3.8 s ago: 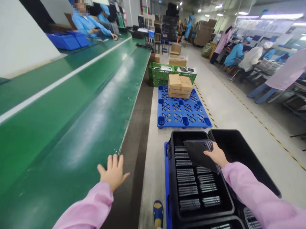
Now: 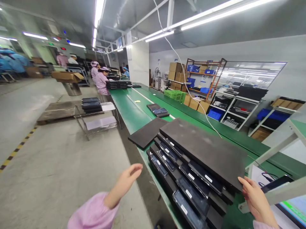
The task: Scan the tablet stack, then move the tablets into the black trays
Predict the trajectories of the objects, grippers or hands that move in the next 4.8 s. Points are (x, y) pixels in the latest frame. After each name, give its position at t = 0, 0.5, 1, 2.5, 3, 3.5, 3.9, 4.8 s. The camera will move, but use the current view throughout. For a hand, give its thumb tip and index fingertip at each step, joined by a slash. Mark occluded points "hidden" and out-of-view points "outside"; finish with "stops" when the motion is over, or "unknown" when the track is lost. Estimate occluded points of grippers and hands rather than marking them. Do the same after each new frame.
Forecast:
black foam sheet: (203, 148) (185, 133) hidden (141, 121) (141, 121) (141, 121) hidden hidden
black foam sheet with white sticker: hidden hidden (195, 158) (178, 140) (159, 132) (142, 125) stops
stack of plastic-wrapped tablets: hidden hidden (210, 168) (194, 153) (226, 180) (205, 171) (203, 170) (199, 171)
left hand: (142, 170)/(142, 168) (147, 119)/(147, 120) unknown

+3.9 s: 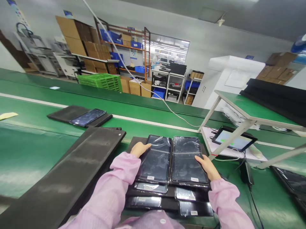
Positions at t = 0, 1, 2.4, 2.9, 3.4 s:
stack of plastic-wrapped tablets: (188, 160) (186, 163) outside outside hidden
left hand: (151, 146)/(146, 149) (181, 152)/(173, 143) outside unknown

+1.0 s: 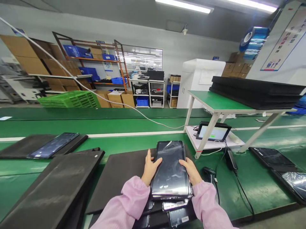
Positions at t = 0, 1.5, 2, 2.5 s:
stack of plastic-wrapped tablets: (171, 169) outside outside outside
left hand: (161, 158)/(154, 151) outside unknown

